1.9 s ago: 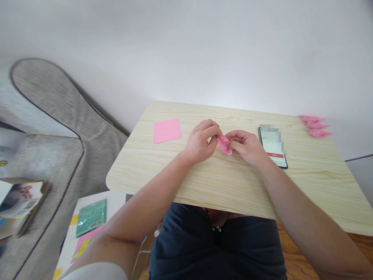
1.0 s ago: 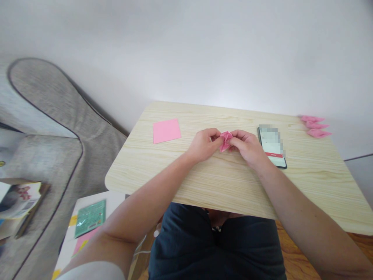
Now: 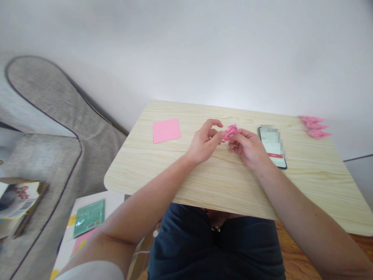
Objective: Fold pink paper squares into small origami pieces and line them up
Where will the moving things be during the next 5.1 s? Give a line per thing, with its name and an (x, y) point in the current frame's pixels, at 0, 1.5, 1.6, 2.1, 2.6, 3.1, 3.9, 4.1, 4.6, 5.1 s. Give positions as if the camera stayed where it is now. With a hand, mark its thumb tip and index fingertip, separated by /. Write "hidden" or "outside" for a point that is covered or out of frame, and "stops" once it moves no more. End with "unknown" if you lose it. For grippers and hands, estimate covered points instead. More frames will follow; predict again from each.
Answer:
partly folded pink origami paper: (231, 133) (228, 136) (228, 135) (226, 137) (229, 142) (226, 144) (223, 146) (225, 141) stops
left hand: (224, 134)/(223, 127) (227, 137)/(225, 140) (227, 137)/(225, 141) (226, 135)/(224, 138) (223, 134)/(222, 127) (222, 135)/(223, 136) (223, 136)/(225, 133) (223, 138)/(223, 139) (222, 139)/(218, 148) (226, 138)/(217, 149)
right hand: (229, 136)/(230, 138) (229, 135)/(227, 137) (229, 135)/(227, 135) (229, 137)/(227, 139) (230, 133)/(230, 143) (226, 139)/(225, 145) (225, 141)/(225, 147) (227, 138)/(226, 144) (225, 141)/(227, 148) (226, 142)/(232, 149)

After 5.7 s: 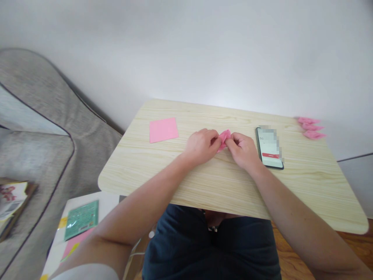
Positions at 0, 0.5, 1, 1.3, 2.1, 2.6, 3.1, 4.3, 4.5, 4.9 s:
partly folded pink origami paper: (224, 139) (225, 136) (226, 136) (226, 139) (230, 131) (228, 134) (226, 135) (229, 135) (224, 135) (220, 136)
left hand: (222, 138)/(216, 146) (220, 138)/(216, 144) (222, 140)/(216, 148) (222, 143)/(219, 151) (226, 141)/(227, 139) (217, 135)/(220, 137) (216, 136)/(219, 133) (219, 134)/(215, 136) (217, 134)/(217, 137) (216, 132)/(216, 135)
right hand: (227, 139)/(231, 148) (225, 142)/(230, 151) (226, 142)/(230, 152) (228, 141)/(232, 150) (230, 135)/(231, 144) (229, 138)/(230, 127) (227, 138)/(232, 134) (224, 138)/(230, 132) (223, 139)/(227, 135) (219, 146)/(222, 142)

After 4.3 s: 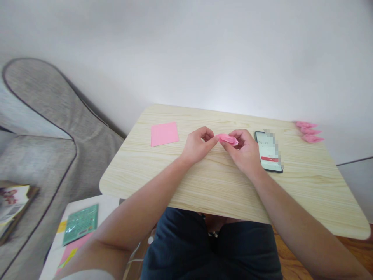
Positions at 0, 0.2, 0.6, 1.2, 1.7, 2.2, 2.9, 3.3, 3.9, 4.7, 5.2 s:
partly folded pink origami paper: (228, 139) (223, 139) (219, 141) (221, 152) (219, 154) (219, 154) (222, 144) (223, 143) (225, 143) (223, 143) (222, 146)
left hand: (218, 138)/(214, 140) (216, 138)/(217, 141) (215, 136)/(215, 139) (218, 142)/(219, 144) (218, 143)/(219, 144) (220, 143)/(222, 145) (217, 140)/(219, 139) (218, 142)/(217, 145) (219, 143)/(221, 141) (222, 140)/(222, 143) (220, 143)/(221, 146)
right hand: (223, 142)/(229, 137) (222, 143)/(227, 139) (218, 150)/(221, 146) (224, 143)/(223, 142) (224, 144)/(223, 144) (225, 144)/(224, 144) (225, 145)/(225, 135) (225, 145)/(227, 135) (227, 144)/(231, 133) (226, 141)/(226, 144) (226, 144)/(225, 147)

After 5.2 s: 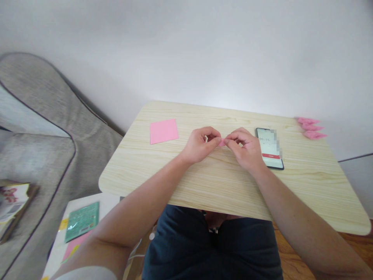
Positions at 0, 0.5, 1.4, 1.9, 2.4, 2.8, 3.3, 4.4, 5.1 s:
left hand: (221, 140)/(222, 143) (221, 141)/(221, 143) (223, 144)/(223, 146) (222, 142)/(222, 143) (222, 142)/(222, 144) (218, 141)/(220, 139) (213, 139)/(218, 138) (212, 143)/(217, 144) (218, 143)/(219, 142)
right hand: (227, 140)/(226, 144) (226, 142)/(226, 145) (227, 142)/(228, 147) (228, 139)/(229, 144) (226, 139)/(226, 142) (229, 141)/(229, 142) (234, 142)/(230, 144) (225, 146)/(222, 147) (224, 143)/(227, 135)

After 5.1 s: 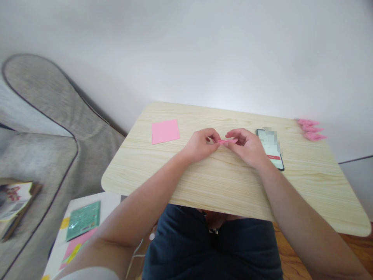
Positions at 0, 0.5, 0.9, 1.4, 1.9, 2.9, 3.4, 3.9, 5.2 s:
left hand: (219, 144)/(220, 143) (223, 142)/(217, 140) (221, 140)/(215, 138) (220, 141)/(215, 138) (219, 139)/(217, 134) (222, 146)/(223, 139) (229, 142)/(221, 142) (227, 141)/(221, 140) (225, 143)/(221, 145)
right hand: (225, 144)/(228, 136) (226, 141)/(228, 138) (227, 140)/(229, 139) (227, 140)/(230, 138) (228, 143)/(229, 135) (229, 141)/(229, 128) (225, 145)/(226, 138) (226, 144)/(224, 142) (224, 146)/(222, 146)

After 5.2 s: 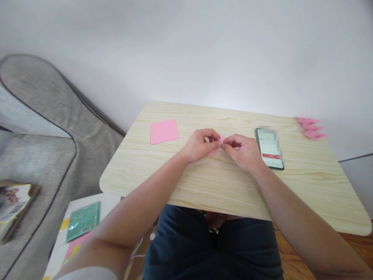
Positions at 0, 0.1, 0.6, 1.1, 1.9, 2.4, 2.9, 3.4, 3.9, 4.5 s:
left hand: (224, 143)/(220, 145) (224, 143)/(220, 145) (220, 140)/(220, 139) (219, 146)/(221, 146) (218, 144)/(217, 148) (220, 146)/(217, 148) (216, 146)/(216, 147) stops
right hand: (223, 145)/(222, 146) (223, 145)/(222, 147) (226, 138)/(227, 139) (226, 146)/(224, 144) (225, 147)/(225, 149) stops

